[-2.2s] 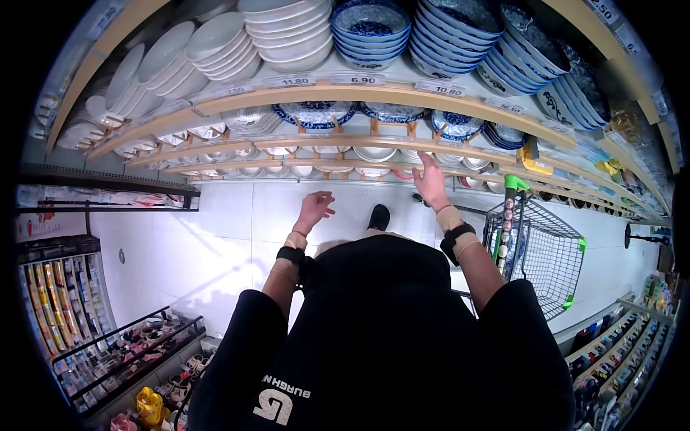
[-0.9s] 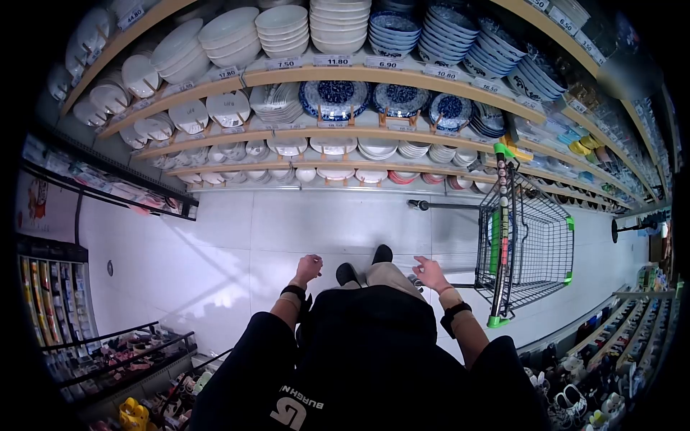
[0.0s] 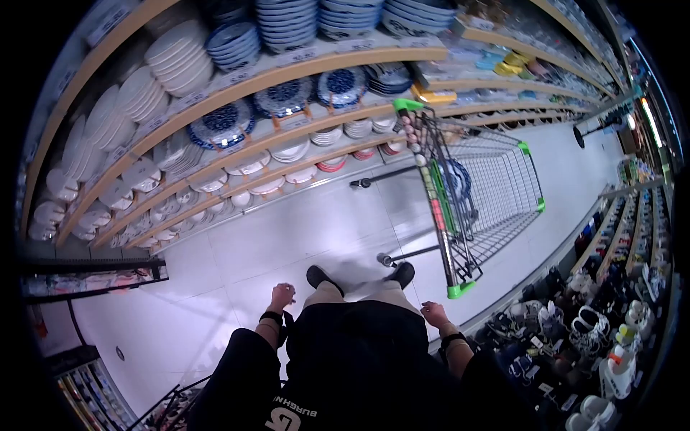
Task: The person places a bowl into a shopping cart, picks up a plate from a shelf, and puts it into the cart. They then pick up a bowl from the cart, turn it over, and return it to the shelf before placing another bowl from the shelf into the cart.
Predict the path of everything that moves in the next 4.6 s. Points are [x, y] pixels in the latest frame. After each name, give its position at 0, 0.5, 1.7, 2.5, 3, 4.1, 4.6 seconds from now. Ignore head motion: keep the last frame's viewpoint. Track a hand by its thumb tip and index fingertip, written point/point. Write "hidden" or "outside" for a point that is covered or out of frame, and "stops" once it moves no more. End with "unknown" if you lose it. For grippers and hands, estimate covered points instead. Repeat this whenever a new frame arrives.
small blue-and-white patterned plate: [458, 180] [458, 180] [452, 179] [451, 179] [449, 180] [468, 179] [493, 185]
left hand: [292, 286]/[294, 289] [438, 199]/[431, 186] [457, 209]/[458, 193] [456, 209]/[456, 196] [457, 208]/[458, 195] [464, 211]/[466, 199] [466, 209]/[468, 200]
right hand: [422, 308]/[422, 305] [521, 255]/[519, 259] [464, 191]/[466, 191] [462, 187]/[466, 190] [458, 187]/[462, 189] [475, 184]/[472, 188] [500, 193]/[497, 192]

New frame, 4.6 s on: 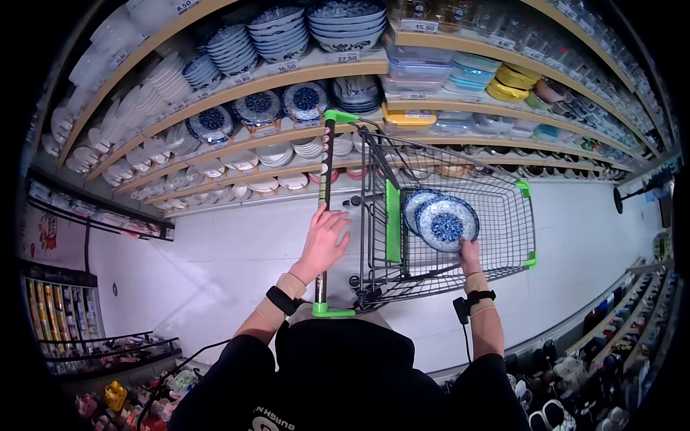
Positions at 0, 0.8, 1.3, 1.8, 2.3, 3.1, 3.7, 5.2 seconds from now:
small blue-and-white patterned plate: [447, 224] [448, 225] [434, 212] [429, 212] [430, 207] stops
left hand: [348, 232]/[350, 222] [348, 232]/[352, 223] [348, 231]/[352, 221] [347, 232]/[351, 221] [346, 233]/[352, 220] [344, 235]/[353, 224] [306, 266]/[316, 246] [225, 121]/[232, 119]
right hand: [460, 236]/[459, 235] [459, 230]/[456, 234] [443, 222]/[441, 227] [437, 223]/[437, 228] [438, 221]/[440, 230] [438, 237]/[447, 240] [433, 197]/[435, 200] [279, 110]/[284, 106]

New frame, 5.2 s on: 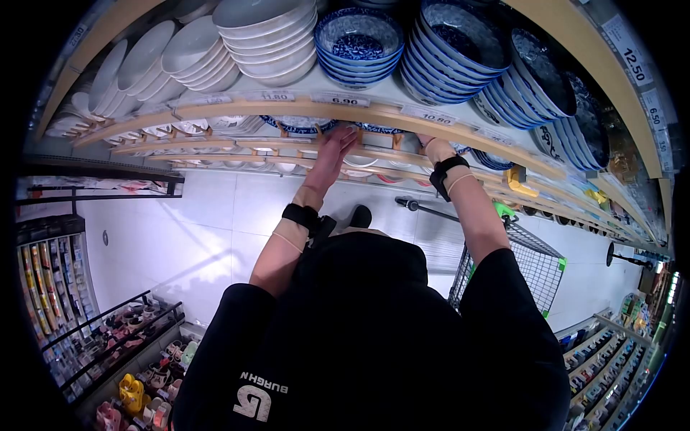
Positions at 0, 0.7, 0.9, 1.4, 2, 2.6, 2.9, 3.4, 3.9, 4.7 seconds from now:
large blue-and-white patterned plate: [382, 127] [383, 129] [385, 131] [391, 137] [383, 158] [376, 191] [364, 218] [358, 365] outside [566, 322]
left hand: [342, 131]/[348, 125] [348, 129]/[354, 124] [345, 135]/[350, 129] [378, 131]/[375, 126] [386, 132]/[390, 125] [384, 147]/[398, 146] [397, 197]/[400, 182] [396, 277]/[404, 261] [455, 334]/[462, 323] [502, 312]/[507, 304]
right hand: [411, 128]/[413, 120] [408, 127]/[411, 119] [411, 133]/[411, 126] [418, 153]/[421, 134] [422, 162]/[419, 149] [431, 192]/[434, 178] [448, 217]/[454, 214] [450, 318]/[449, 311] [472, 377]/[473, 370] [535, 316]/[534, 315]

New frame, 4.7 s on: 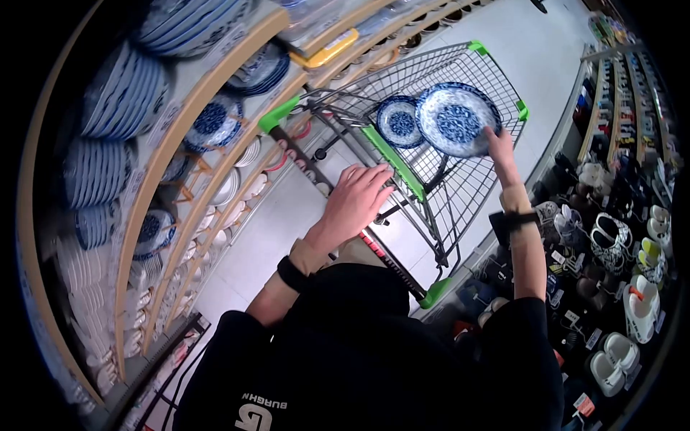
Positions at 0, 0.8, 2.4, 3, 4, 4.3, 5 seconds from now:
large blue-and-white patterned plate: [458, 120] [411, 120] [403, 123] [396, 121] stops
wooden plate stand: [190, 178] [190, 178] [190, 178] [190, 178] [190, 178] [194, 187] [201, 188]
left hand: [390, 191]/[389, 174] [387, 190]/[387, 170] [388, 193]/[385, 173] [387, 191]/[380, 174] [185, 228]/[180, 223] [196, 215]/[182, 209] [204, 205]/[192, 198]
right hand: [487, 128]/[488, 127] [426, 128]/[431, 131] [410, 153]/[421, 143] [441, 121]/[441, 123] [176, 209]/[172, 207] [192, 194]/[190, 191] [189, 182]/[191, 175]

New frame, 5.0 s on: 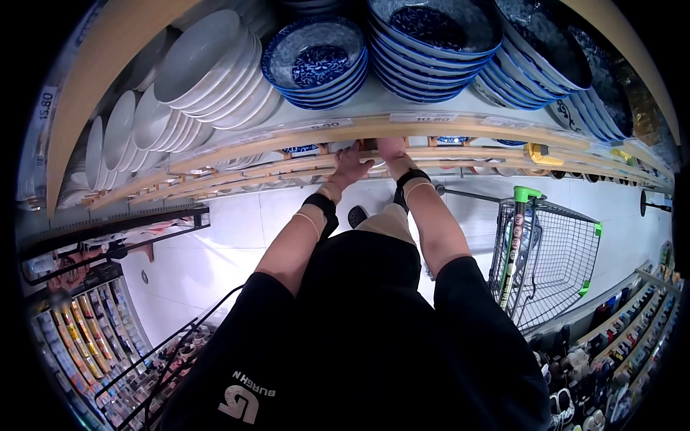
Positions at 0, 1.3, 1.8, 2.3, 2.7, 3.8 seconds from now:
wooden plate stand: [372, 143] [383, 146] [383, 146] [382, 145] [383, 138] [385, 131]
left hand: [372, 164]/[360, 144] [368, 151]/[358, 145] [376, 158]/[358, 147] [372, 154]/[359, 149] stops
right hand: [375, 130]/[376, 124] [400, 150]/[405, 146] [401, 142]/[409, 145] [403, 141]/[410, 143] [396, 156]/[412, 147] [405, 154]/[411, 148]

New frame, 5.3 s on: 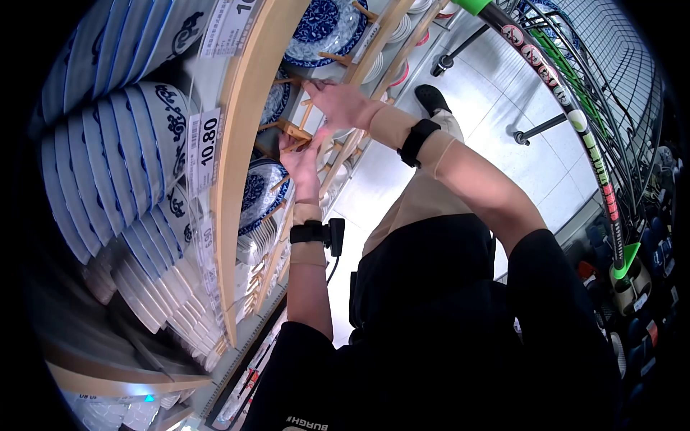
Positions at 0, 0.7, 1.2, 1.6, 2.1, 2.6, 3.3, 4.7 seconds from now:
left hand: [315, 130]/[298, 125] [324, 138]/[303, 123] [321, 144]/[306, 133] [317, 148]/[300, 133] [310, 169]/[276, 164] [404, 221]/[391, 190] [649, 177]/[653, 138] [631, 107]/[607, 67]
right hand: [328, 127]/[310, 82] [326, 125]/[306, 82] [322, 113]/[309, 86] [324, 112]/[309, 84] [352, 137]/[346, 111] [396, 162]/[367, 190] unknown

